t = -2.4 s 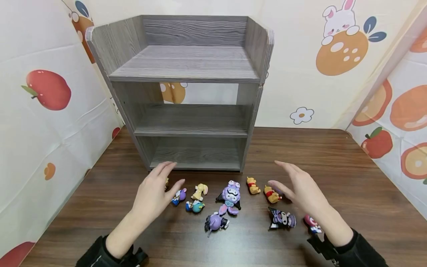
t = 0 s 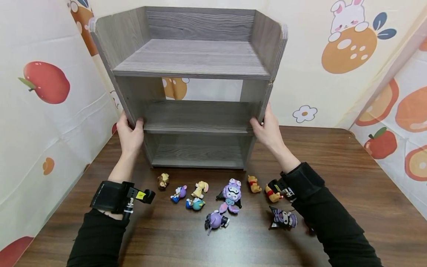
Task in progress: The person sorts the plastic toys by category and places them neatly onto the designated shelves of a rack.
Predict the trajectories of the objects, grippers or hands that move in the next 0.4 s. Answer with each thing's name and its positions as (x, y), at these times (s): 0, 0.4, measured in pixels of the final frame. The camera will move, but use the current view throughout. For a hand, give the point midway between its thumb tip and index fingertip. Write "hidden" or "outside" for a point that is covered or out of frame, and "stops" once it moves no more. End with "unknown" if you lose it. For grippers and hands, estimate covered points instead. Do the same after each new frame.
gray wooden shelf rack: (196, 104) (207, 105)
left hand: (137, 114) (147, 116)
right hand: (257, 107) (268, 110)

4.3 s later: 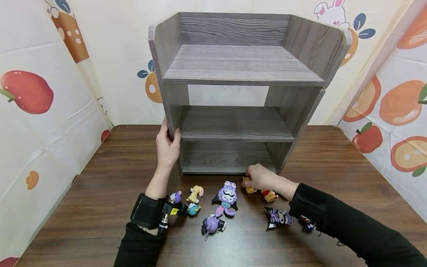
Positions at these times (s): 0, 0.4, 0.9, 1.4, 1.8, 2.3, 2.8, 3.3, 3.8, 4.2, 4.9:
Winnie the Pooh figurine: (250, 185) (249, 186) (250, 186) (247, 183) (248, 185) (248, 184) (248, 185) (250, 183) (256, 180) (270, 168) (308, 104)
right hand: (248, 185) (248, 183) (247, 184) (247, 180) (249, 183) (246, 183) (249, 186) (249, 184) (256, 179) (271, 168) (309, 105)

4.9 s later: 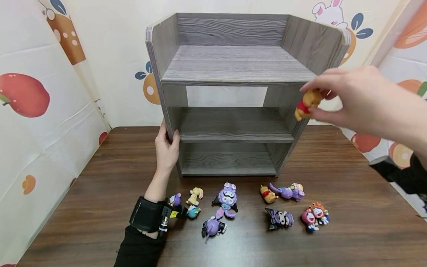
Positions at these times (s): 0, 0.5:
Winnie the Pooh figurine: (308, 105) (312, 63)
right hand: (308, 105) (319, 61)

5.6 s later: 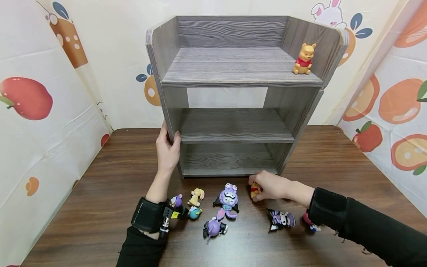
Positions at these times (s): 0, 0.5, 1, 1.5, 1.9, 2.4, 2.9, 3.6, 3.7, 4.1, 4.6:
Winnie the Pooh figurine with Piglet: (256, 191) (256, 192) (256, 192) (253, 193) (255, 191) (258, 185) (256, 188) (256, 189) (256, 188) (259, 185) (267, 169)
right hand: (253, 195) (258, 190) (258, 191) (255, 192) (258, 193) (262, 188) (255, 192) (255, 189) (255, 189) (258, 183) (268, 167)

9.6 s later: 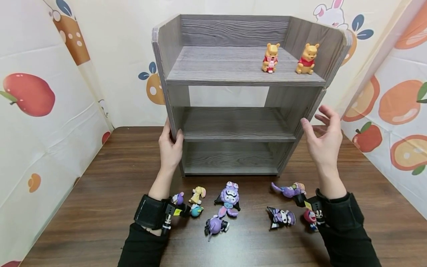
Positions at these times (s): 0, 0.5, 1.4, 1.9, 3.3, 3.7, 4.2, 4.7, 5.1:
left hand: (174, 120) (175, 121) (175, 119) (162, 114) (161, 191) (160, 190) (155, 191) (163, 190) (164, 188)
right hand: (315, 112) (300, 119) (297, 127) stops

